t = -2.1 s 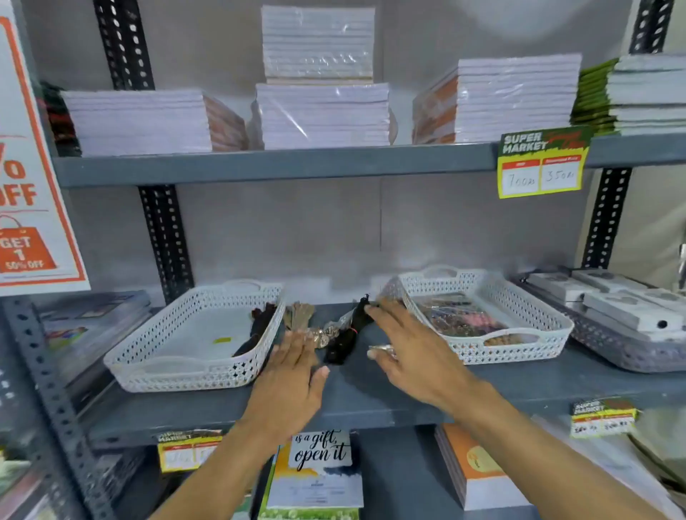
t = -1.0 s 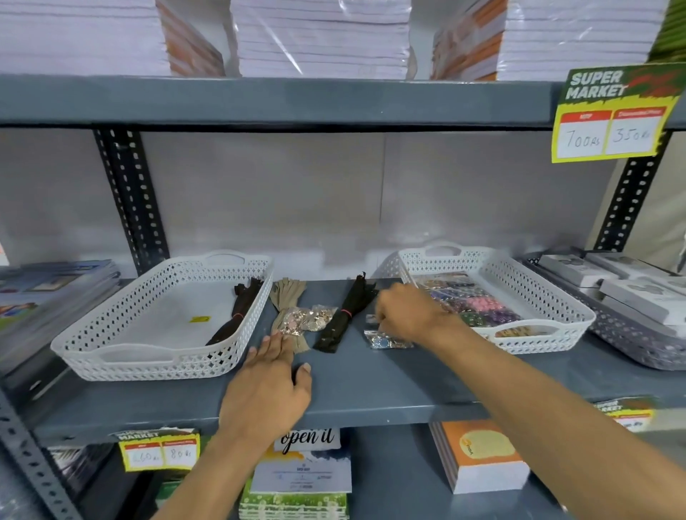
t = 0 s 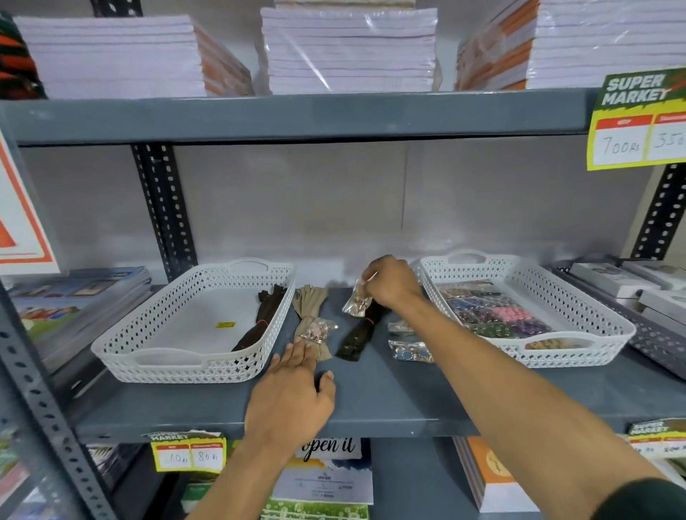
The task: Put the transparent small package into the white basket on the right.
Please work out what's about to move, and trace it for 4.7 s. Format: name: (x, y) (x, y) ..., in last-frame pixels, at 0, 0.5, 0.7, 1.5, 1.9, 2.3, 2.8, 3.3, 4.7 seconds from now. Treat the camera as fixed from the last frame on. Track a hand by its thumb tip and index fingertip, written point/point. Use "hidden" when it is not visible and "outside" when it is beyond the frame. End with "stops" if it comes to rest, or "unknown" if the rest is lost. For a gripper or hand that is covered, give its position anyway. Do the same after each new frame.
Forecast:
small transparent bead packet: (357, 299) (396, 316) stops
small transparent bead packet: (318, 330) (318, 330) (318, 330) (318, 330) (323, 343) (343, 313) (395, 300) (408, 306) (408, 306)
transparent packet of blue-silver beads: (411, 351) (411, 351) (411, 351) (411, 351) (411, 351) (411, 351) (411, 351) (411, 351) (440, 370)
dark bundle of long strips: (362, 328) (362, 328) (362, 328) (362, 328) (362, 328) (362, 328) (362, 328) (365, 330) (336, 324)
left hand: (327, 367)/(311, 333) (328, 367)/(311, 334) (328, 368)/(312, 335) (328, 370)/(312, 339) (328, 370)/(311, 338) (328, 369)/(311, 337) (329, 368)/(311, 334) (328, 368)/(310, 336) (400, 360)/(385, 336)
right hand: (373, 292)/(371, 282) (415, 306)/(414, 300) (376, 295)/(378, 294) (354, 305)/(361, 303) (343, 337)/(315, 320) (356, 315)/(357, 308) (416, 291)/(409, 291) (358, 331)/(366, 321) (467, 380)/(446, 371)

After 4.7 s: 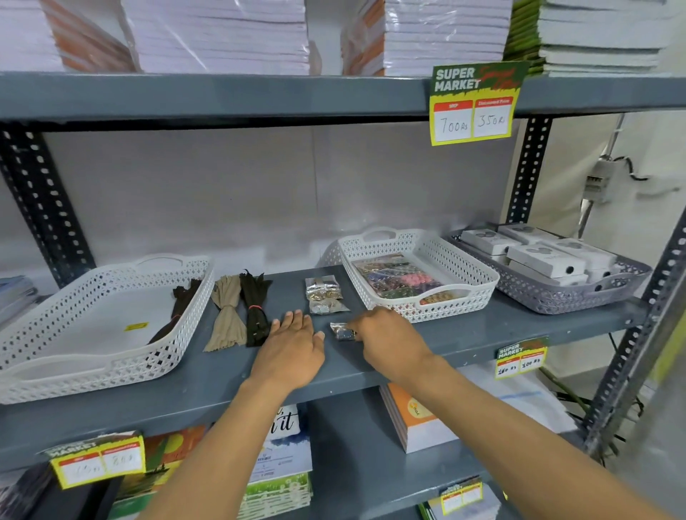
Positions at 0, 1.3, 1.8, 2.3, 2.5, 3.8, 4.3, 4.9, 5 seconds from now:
small transparent bead packet: (324, 294) (324, 294) (324, 294) (324, 294) (324, 294) (397, 287) hidden hidden hidden
small transparent bead packet: (320, 283) (320, 283) (320, 283) (320, 283) (320, 283) (320, 283) (314, 281) (305, 266) (331, 243)
small transparent bead packet: (327, 307) (318, 307) (384, 267) hidden hidden hidden hidden hidden hidden
right hand: (376, 338)/(359, 334) (333, 304)/(326, 297) (397, 252)/(391, 254) (438, 262)/(433, 264) (366, 266)/(349, 264) (411, 282)/(407, 286) (331, 282)/(325, 280) (316, 267)/(311, 266) (333, 247)/(325, 244)

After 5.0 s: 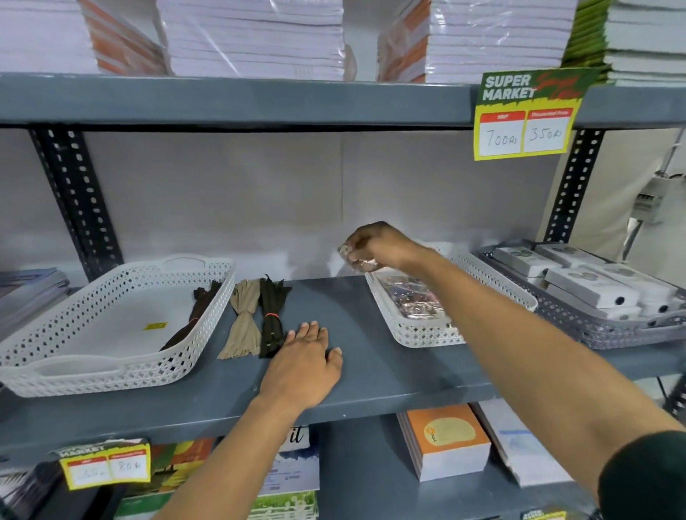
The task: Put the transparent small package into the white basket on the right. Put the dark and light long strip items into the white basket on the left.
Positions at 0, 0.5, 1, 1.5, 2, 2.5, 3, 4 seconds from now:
small transparent bead packet: (356, 257) (467, 292) (461, 306) stops
beige bundle of long strips: (244, 318) (244, 318) (244, 318) (248, 302) (248, 315) (238, 278) (172, 311) (170, 317)
left hand: (335, 346)/(322, 321) (336, 346)/(323, 322) (337, 345)/(324, 321) (237, 318)/(250, 297) (249, 321)/(244, 304) (222, 248)/(212, 255) (156, 335)/(147, 329) (276, 294)/(256, 299)
right hand: (357, 259)/(349, 256) (466, 295)/(451, 286) (476, 294)/(455, 299) (293, 339)/(297, 325) (266, 366)/(290, 330) stops

